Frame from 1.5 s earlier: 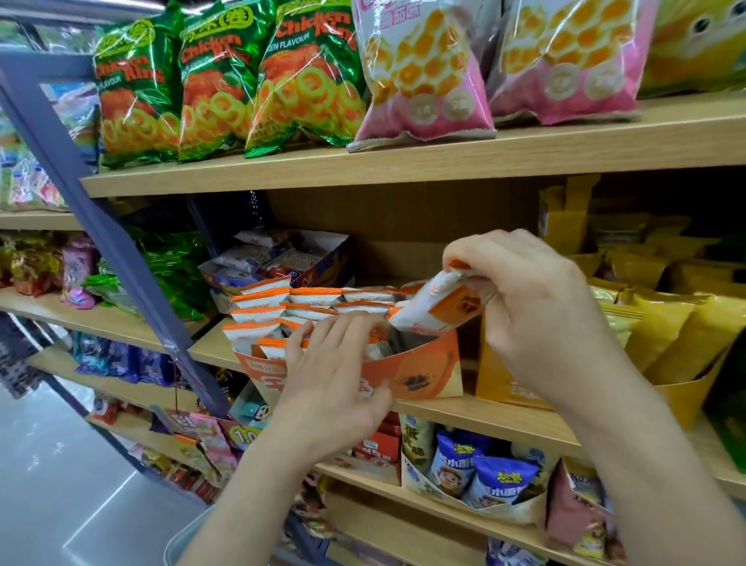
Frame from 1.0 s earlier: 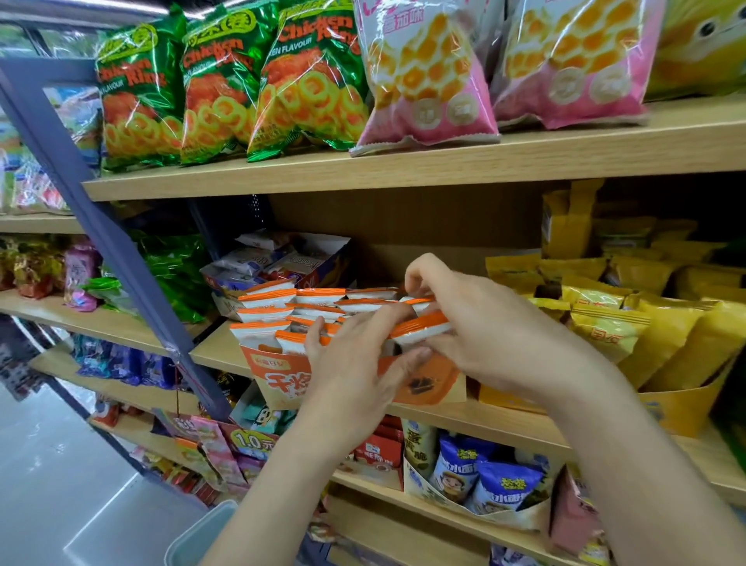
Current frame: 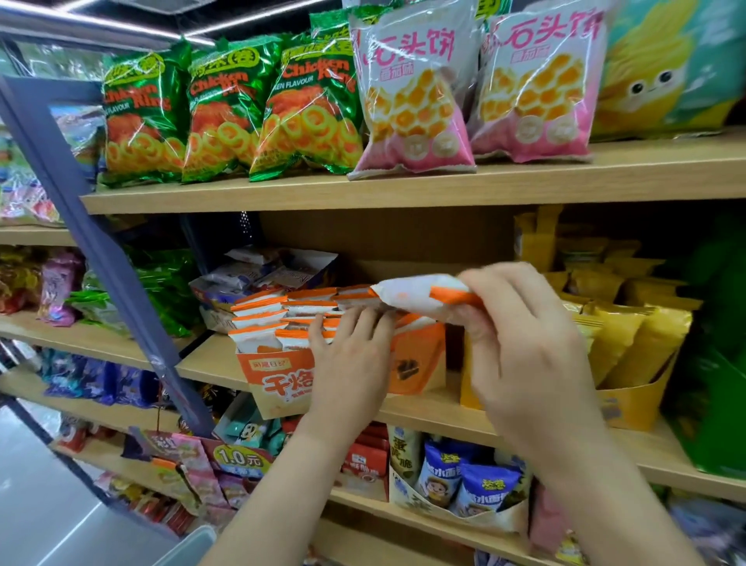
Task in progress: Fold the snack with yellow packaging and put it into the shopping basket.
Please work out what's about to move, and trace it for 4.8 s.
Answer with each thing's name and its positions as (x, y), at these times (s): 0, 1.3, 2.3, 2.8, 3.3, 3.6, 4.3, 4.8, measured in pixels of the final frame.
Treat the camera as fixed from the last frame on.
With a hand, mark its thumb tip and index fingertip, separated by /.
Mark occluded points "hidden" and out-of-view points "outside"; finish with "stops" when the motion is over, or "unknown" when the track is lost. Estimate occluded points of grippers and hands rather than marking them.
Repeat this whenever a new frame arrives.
white and orange cake packet: (429, 296) (390, 530) outside (438, 522) (371, 555) (351, 545) (382, 536) (400, 526)
left hand: (392, 358)/(392, 319) (353, 457)/(359, 455) (346, 505)/(337, 506) (390, 460)/(389, 469) (360, 516)/(357, 483) (297, 513)/(306, 502) (339, 502)/(349, 478) (347, 497)/(354, 474)
right hand: (467, 297)/(462, 279) (371, 484)/(361, 455) (351, 526)/(352, 510) (432, 518)/(406, 452) (396, 536)/(362, 504) (406, 543)/(374, 493) (412, 524)/(390, 498) (445, 482)/(416, 476)

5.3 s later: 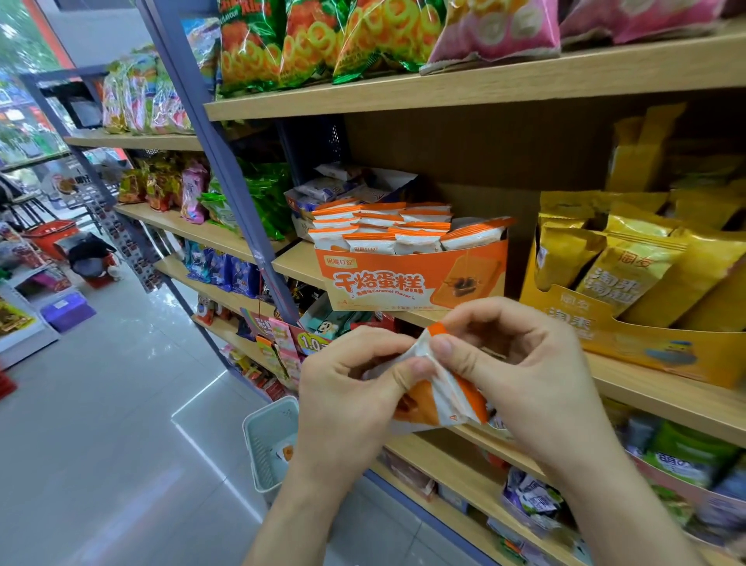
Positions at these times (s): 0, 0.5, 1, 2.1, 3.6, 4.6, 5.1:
white and orange cake packet: (429, 387) (411, 360) (400, 343) (413, 368) (576, 252) (543, 201) (462, 217)
white and orange cake packet: hidden hidden hidden hidden hidden (466, 192) (385, 163)
left hand: (435, 355)/(430, 334) (408, 325)/(413, 313) (369, 302)/(380, 301) (363, 319)/(366, 320) (492, 225)/(485, 206) (483, 217)/(478, 210) (350, 188)/(351, 164)
right hand: (433, 340)/(438, 330) (431, 358)/(423, 332) (410, 377)/(409, 330) (451, 363)/(436, 345) (570, 267)/(603, 196) (573, 210)/(592, 178) (470, 214)/(469, 181)

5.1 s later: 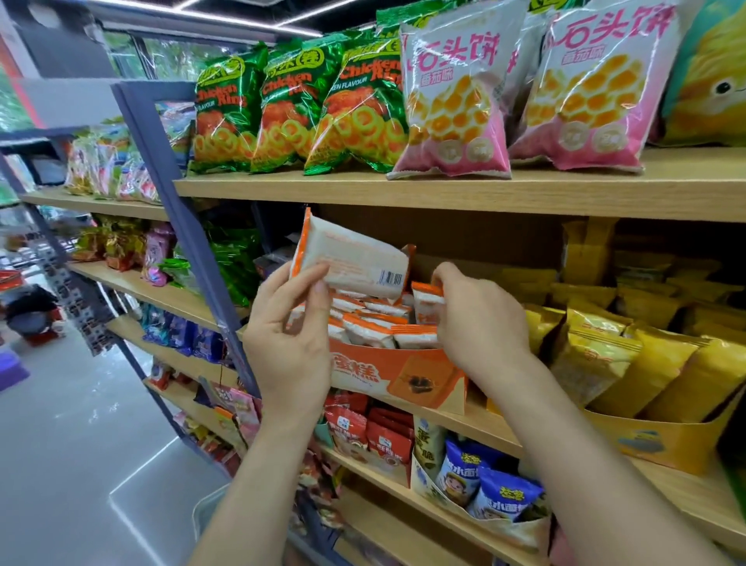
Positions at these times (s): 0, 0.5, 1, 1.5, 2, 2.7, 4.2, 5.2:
white and orange cake packet: (430, 306) (435, 343) (435, 343) hidden hidden hidden hidden hidden
white and orange cake packet: (353, 259) (344, 307) (418, 384) (390, 388) (414, 404) (408, 422) (391, 439) (356, 436)
left hand: (318, 283)/(319, 260) (276, 328)/(284, 303) (345, 385)/(332, 335) (301, 354)/(306, 360) (340, 406)/(341, 377) (370, 420)/(369, 387) (329, 413)/(332, 372) (273, 378)/(287, 383)
right hand: (438, 301)/(436, 270) (448, 295)/(436, 263) (467, 379)/(450, 373) (510, 463)/(450, 369) (481, 404)/(470, 368) (461, 417)/(454, 387) (420, 495)/(411, 391) (412, 498)/(410, 406)

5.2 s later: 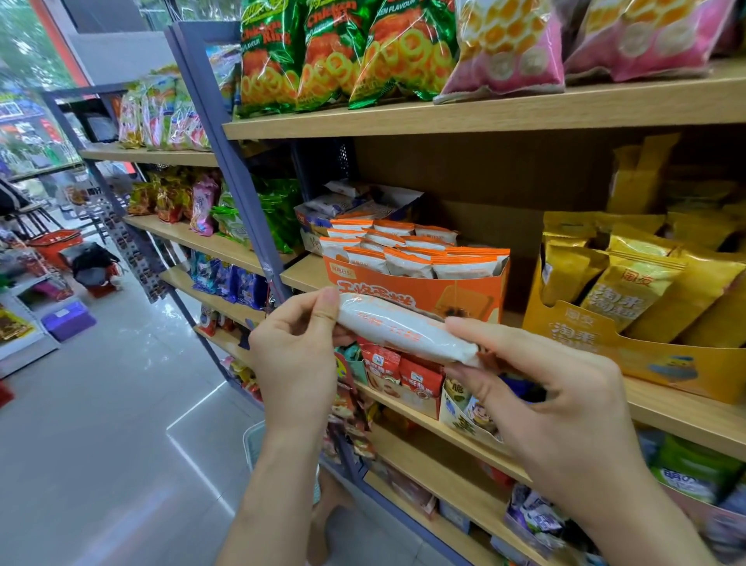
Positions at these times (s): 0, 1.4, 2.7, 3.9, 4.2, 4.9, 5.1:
white and orange cake packet: (404, 329) (420, 359) (438, 327) (446, 358) (433, 354) (435, 327) (453, 293)
left hand: (329, 286)/(341, 289) (409, 330)/(406, 315) (415, 312)/(399, 290) (410, 355)/(431, 312) (414, 318)/(415, 297) (412, 335)/(398, 286) (466, 288)/(451, 251)
right hand: (455, 373)/(456, 294) (459, 334)/(461, 306) (445, 353)/(439, 319) (406, 374)/(425, 288) (384, 406)/(422, 272) (435, 368)/(432, 307) (436, 340)/(429, 260)

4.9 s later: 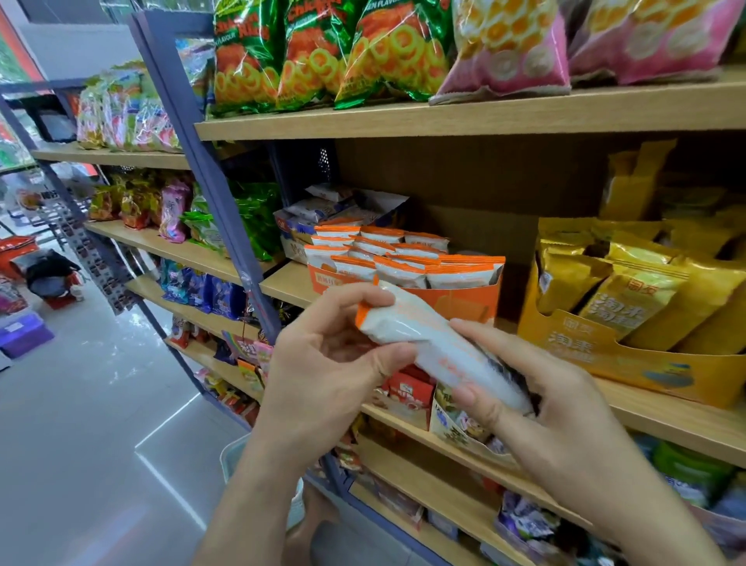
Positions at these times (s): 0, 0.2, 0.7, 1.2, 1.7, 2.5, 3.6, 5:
white and orange cake packet: (443, 348) (463, 308) (562, 195) (501, 220) (447, 247) (459, 249) stops
left hand: (418, 357)/(400, 302) (477, 304)/(459, 264) (442, 295)/(457, 286) (432, 279)/(449, 263) (436, 269)/(428, 196) (404, 311)/(404, 247) (566, 280)/(599, 255) (651, 282)/(619, 229)
right hand: (447, 395)/(439, 325) (443, 361)/(433, 272) (524, 225)/(552, 187) (489, 237)/(510, 202) (465, 263)/(470, 188) (443, 319)/(473, 255) (658, 341)/(693, 264) (667, 316)/(667, 272)

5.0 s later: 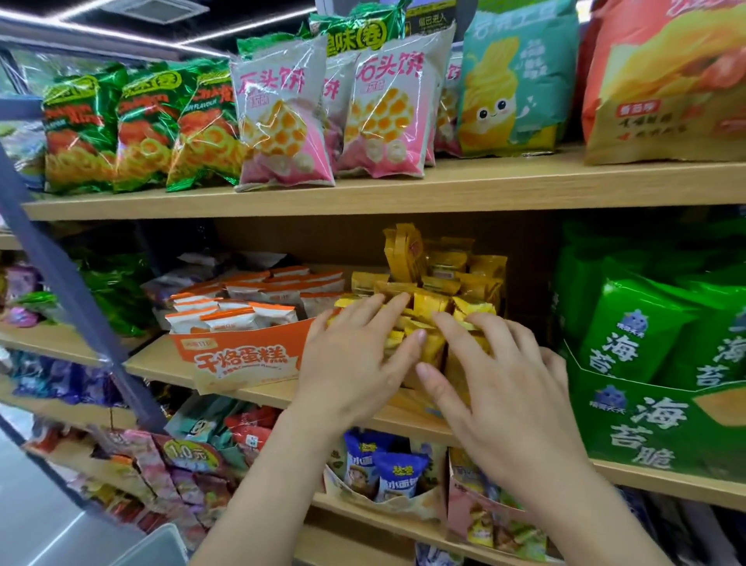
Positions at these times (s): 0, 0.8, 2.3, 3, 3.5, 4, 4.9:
long yellow snack packets: (403, 252) (403, 252) (453, 282) (516, 334) (474, 349) (424, 367) (386, 517)
left hand: (421, 328)/(410, 284) (420, 343)/(407, 291) (403, 355)/(401, 305) (396, 322)/(404, 259) unknown
right hand: (424, 357)/(438, 317) (468, 344)/(468, 299) (451, 305)/(476, 262) (521, 379)/(541, 322) unknown

